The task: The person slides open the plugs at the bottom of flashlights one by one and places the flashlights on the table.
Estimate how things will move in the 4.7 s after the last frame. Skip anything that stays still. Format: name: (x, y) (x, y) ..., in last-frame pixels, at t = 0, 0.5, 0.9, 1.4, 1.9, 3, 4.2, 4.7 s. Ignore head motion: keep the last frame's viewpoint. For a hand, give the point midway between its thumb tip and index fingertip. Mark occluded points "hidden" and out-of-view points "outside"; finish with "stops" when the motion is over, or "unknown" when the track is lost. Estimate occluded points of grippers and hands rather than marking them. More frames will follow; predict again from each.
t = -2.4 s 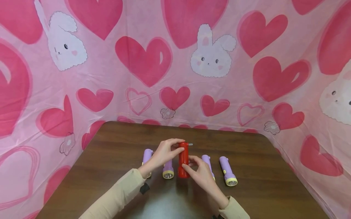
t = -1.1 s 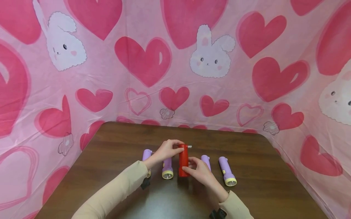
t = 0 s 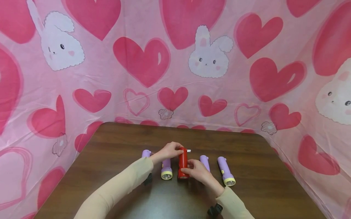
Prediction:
right hand: (183, 169) (184, 169) (184, 170) (184, 169) (184, 170) (193, 161) (208, 170) (210, 173)

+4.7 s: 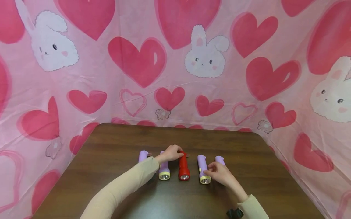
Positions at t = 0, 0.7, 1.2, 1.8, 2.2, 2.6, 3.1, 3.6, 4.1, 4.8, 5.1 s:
left hand: (183, 155) (184, 154) (183, 155) (183, 155) (183, 155) (183, 156) (183, 155) (182, 153) (182, 150) (187, 149) (189, 149)
right hand: (207, 173) (205, 175) (204, 176) (204, 176) (204, 176) (203, 175) (204, 174) (203, 174) (204, 172) (202, 170) (201, 169)

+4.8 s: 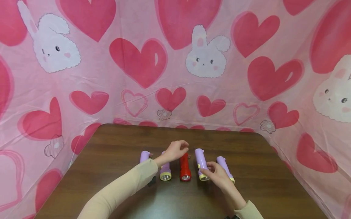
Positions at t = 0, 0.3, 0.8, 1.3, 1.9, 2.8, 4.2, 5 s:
right hand: (203, 170) (202, 169) (201, 169) (200, 168) (199, 169) (199, 167) stops

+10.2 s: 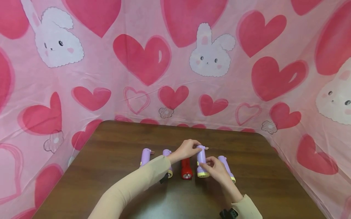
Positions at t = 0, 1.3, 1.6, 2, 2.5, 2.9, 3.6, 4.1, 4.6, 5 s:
left hand: (202, 149) (203, 154) (203, 155) (202, 156) (202, 155) (202, 155) (203, 156) stops
right hand: (204, 165) (205, 168) (205, 168) (205, 168) (204, 169) (204, 168) (206, 169) (206, 171) (207, 167) (210, 163)

